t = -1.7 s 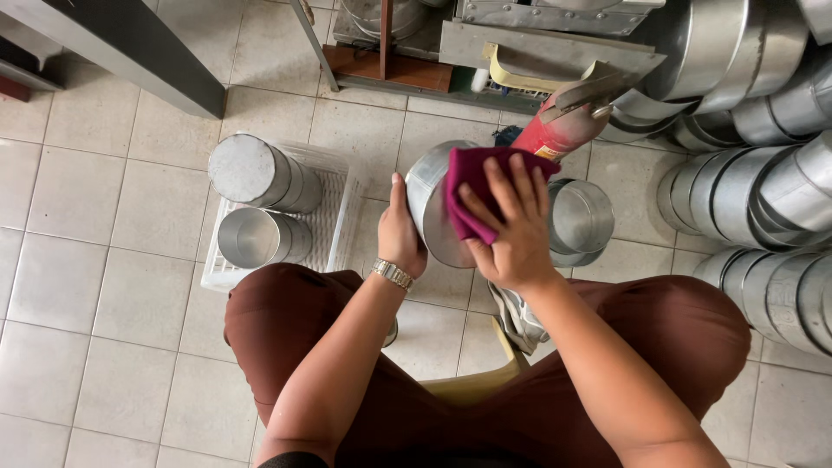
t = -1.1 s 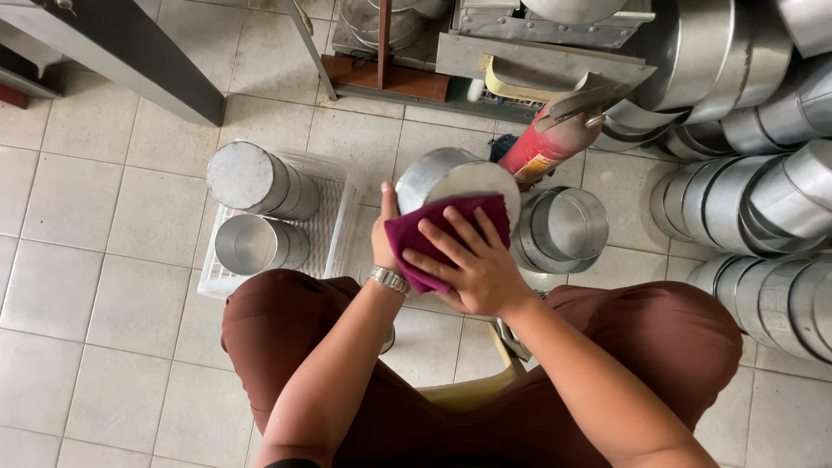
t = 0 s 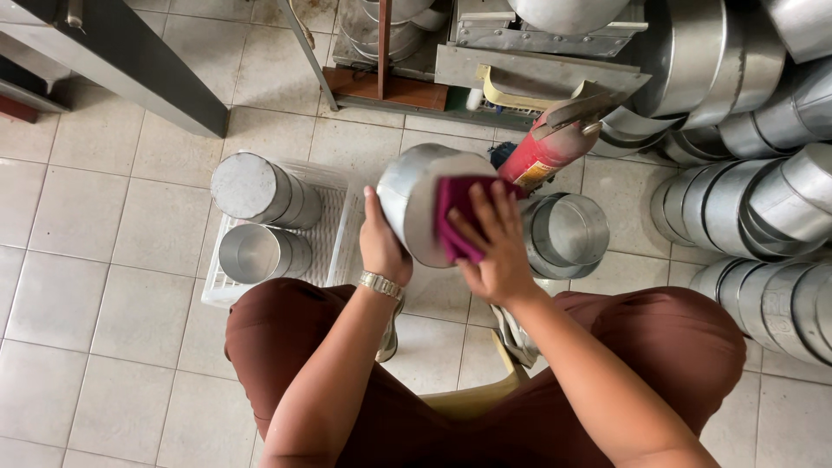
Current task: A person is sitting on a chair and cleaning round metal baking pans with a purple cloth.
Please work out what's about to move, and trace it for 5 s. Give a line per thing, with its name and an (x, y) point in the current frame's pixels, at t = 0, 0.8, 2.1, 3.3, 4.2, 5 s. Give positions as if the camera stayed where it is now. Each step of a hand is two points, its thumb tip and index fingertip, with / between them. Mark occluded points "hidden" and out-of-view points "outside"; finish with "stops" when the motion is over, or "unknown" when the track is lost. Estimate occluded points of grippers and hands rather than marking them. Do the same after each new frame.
round metal baking pan: (438, 204) (454, 231) (456, 226) (449, 222) (439, 218) (444, 227)
purple cloth: (473, 214) (495, 189) (491, 275) (462, 216) (476, 218) (487, 203)
left hand: (371, 191)/(403, 208) (419, 210)/(409, 252) (394, 191)/(427, 196) (399, 195)/(403, 236) (393, 199)/(397, 240) (392, 193)/(393, 235)
right hand: (457, 265)/(448, 220) (501, 208)/(482, 184) (513, 204)/(488, 211) (447, 271)/(435, 226) (483, 246)/(466, 222) (484, 244)/(480, 199)

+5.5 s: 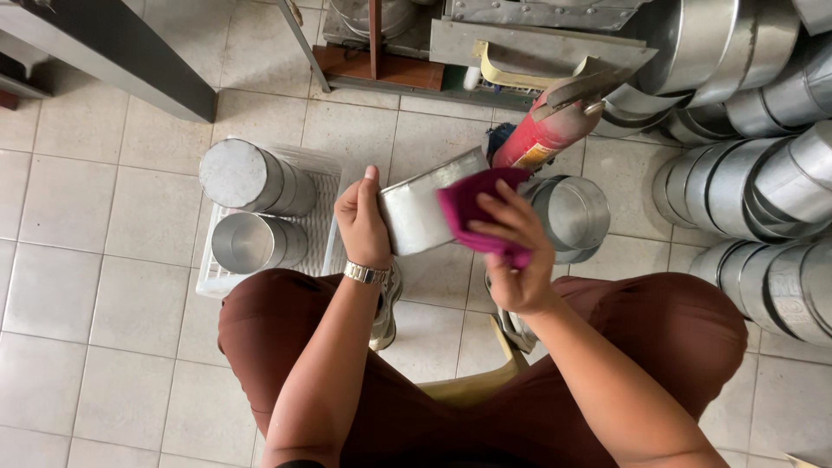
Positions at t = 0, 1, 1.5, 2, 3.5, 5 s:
round metal baking pan: (435, 204) (447, 211) (431, 193) (466, 217) (443, 197) (432, 191)
purple cloth: (484, 212) (519, 185) (488, 193) (540, 176) (440, 220) (461, 206)
left hand: (368, 178)/(373, 216) (383, 185)/(391, 213) (369, 180)/(383, 190) (385, 177)/(417, 196) (385, 165)/(422, 197) (359, 179)/(392, 195)
right hand: (491, 260)/(472, 230) (528, 197)/(493, 190) (506, 246)/(480, 209) (536, 185)/(523, 197) (421, 284)/(398, 255) (462, 246)/(451, 208)

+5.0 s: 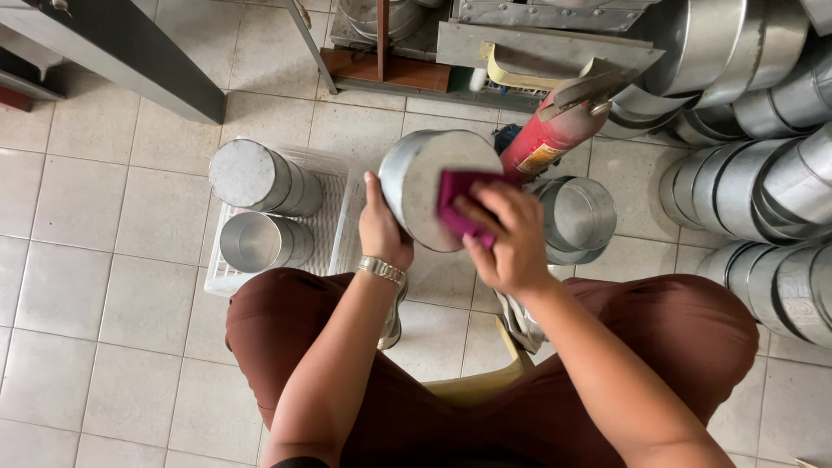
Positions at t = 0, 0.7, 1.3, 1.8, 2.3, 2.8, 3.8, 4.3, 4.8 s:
round metal baking pan: (441, 190) (450, 190) (439, 189) (444, 190) (442, 185) (449, 194) (447, 191) (449, 195) (458, 196)
purple cloth: (471, 205) (453, 225) (463, 219) (493, 180) (466, 201) (470, 212) (463, 209) (473, 193) (471, 206)
left hand: (369, 178)/(401, 195) (382, 182)/(401, 208) (372, 179)/(399, 191) (377, 179)/(406, 193) (379, 178)/(407, 194) (390, 184)/(416, 199) (386, 183)/(415, 201) (389, 187)/(420, 202) (396, 187)/(426, 207)
right hand: (471, 245)/(460, 207) (439, 291)/(417, 260) (459, 268)/(447, 243) (477, 226)/(474, 187) (482, 249)/(456, 208) (442, 251)/(467, 210) (439, 279)/(434, 219) (452, 239)/(468, 200) (443, 258)/(441, 218)

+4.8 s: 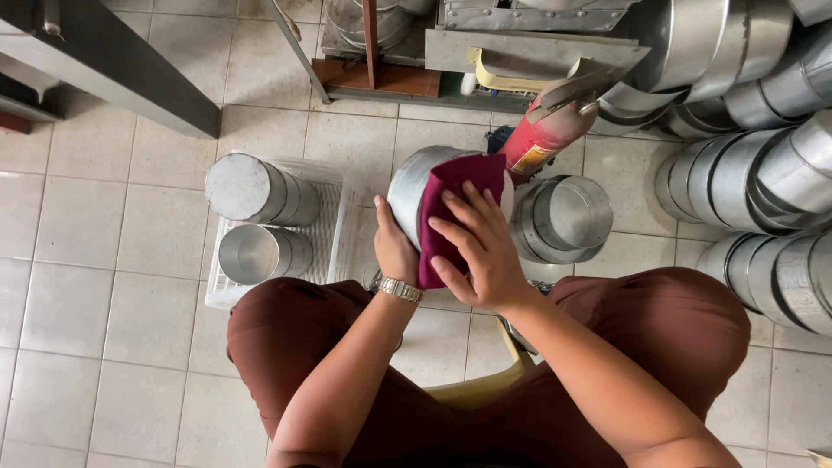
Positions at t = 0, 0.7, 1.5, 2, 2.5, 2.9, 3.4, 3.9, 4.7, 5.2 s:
round metal baking pan: (449, 202) (453, 206) (455, 207) (439, 303) (450, 348) (451, 351) (442, 345) (451, 343) (444, 357) (439, 334)
purple cloth: (460, 212) (459, 215) (474, 195) (442, 331) (443, 390) (434, 378) (450, 376) (450, 372) (481, 342) (494, 340)
left hand: (386, 196)/(418, 214) (390, 193)/(419, 215) (400, 194)/(425, 223) (385, 295)/(410, 297) (384, 339)/(410, 336) (394, 345)/(422, 342) (388, 338)/(410, 336) (406, 325)/(423, 346) (387, 339)/(409, 370) (366, 330)/(396, 354)
right hand: (435, 264)/(431, 225) (433, 278)/(427, 226) (459, 228)/(472, 168) (429, 369)/(430, 308) (415, 439)/(402, 392) (409, 436)/(394, 395) (427, 416)/(412, 377) (454, 384)/(443, 353) (510, 340)/(478, 314) (498, 311)/(475, 294)

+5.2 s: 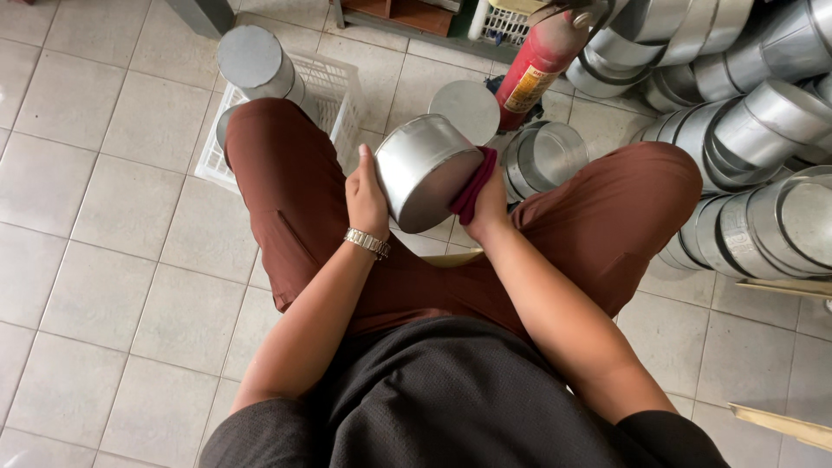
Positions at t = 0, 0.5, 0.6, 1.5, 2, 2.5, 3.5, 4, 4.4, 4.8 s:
round metal baking pan: (428, 173) (439, 164) (439, 167) (434, 196) (435, 181) (435, 192) (429, 189) (447, 146) (400, 143) (403, 152)
purple cloth: (476, 185) (502, 183) (509, 177) (432, 194) (506, 186) (475, 174) (481, 171) (502, 176) (499, 163) (515, 156)
left hand: (363, 159)/(386, 191) (375, 147)/(400, 165) (359, 149)/(398, 155) (418, 164)/(407, 190) (372, 146)/(412, 158) (383, 152)/(388, 181) (369, 147)/(374, 183) (367, 142)/(385, 152) (378, 164)/(382, 144) (342, 154)/(383, 144)
right hand: (484, 146)/(464, 147) (493, 146)/(474, 139) (490, 151)/(472, 143) (419, 190)/(424, 168) (486, 140)/(475, 151) (478, 155)/(454, 147) (492, 146)/(455, 139) (522, 130)/(497, 136) (522, 154)/(490, 148) (560, 137)/(508, 127)

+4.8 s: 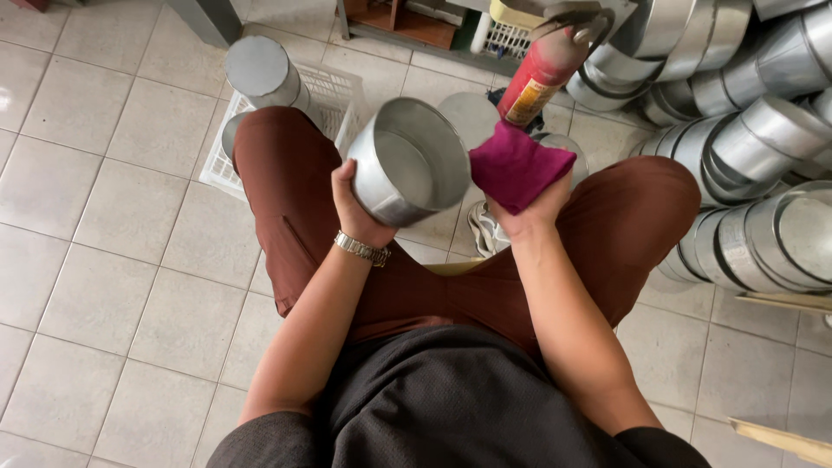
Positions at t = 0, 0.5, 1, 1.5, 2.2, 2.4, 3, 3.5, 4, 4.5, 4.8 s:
round metal baking pan: (408, 161) (403, 159) (430, 187) (430, 189) (427, 184) (439, 187) (434, 195) (449, 200) (437, 193) (433, 190) (426, 185)
purple cloth: (519, 166) (513, 145) (451, 186) (447, 182) (461, 157) (437, 176) (459, 206) (479, 180) (452, 207) (461, 232) (471, 187)
left hand: (348, 162)/(388, 153) (341, 165)/(383, 153) (396, 177)/(424, 181) (393, 161)/(427, 171) (368, 162)/(421, 162) (379, 171)/(426, 177) (390, 159)/(430, 176) (410, 173)/(437, 190) (396, 156)/(429, 175) (404, 164)/(426, 182) (377, 159)/(416, 173)
right hand: (562, 148)/(512, 138) (531, 143)/(524, 144) (438, 184)/(412, 196) (456, 199)/(447, 188) (454, 174)/(456, 161) (416, 169)/(414, 161) (464, 235)/(476, 205) (495, 152)/(474, 157) (476, 240)/(462, 229) (458, 249)/(465, 257) (510, 181)/(492, 173)

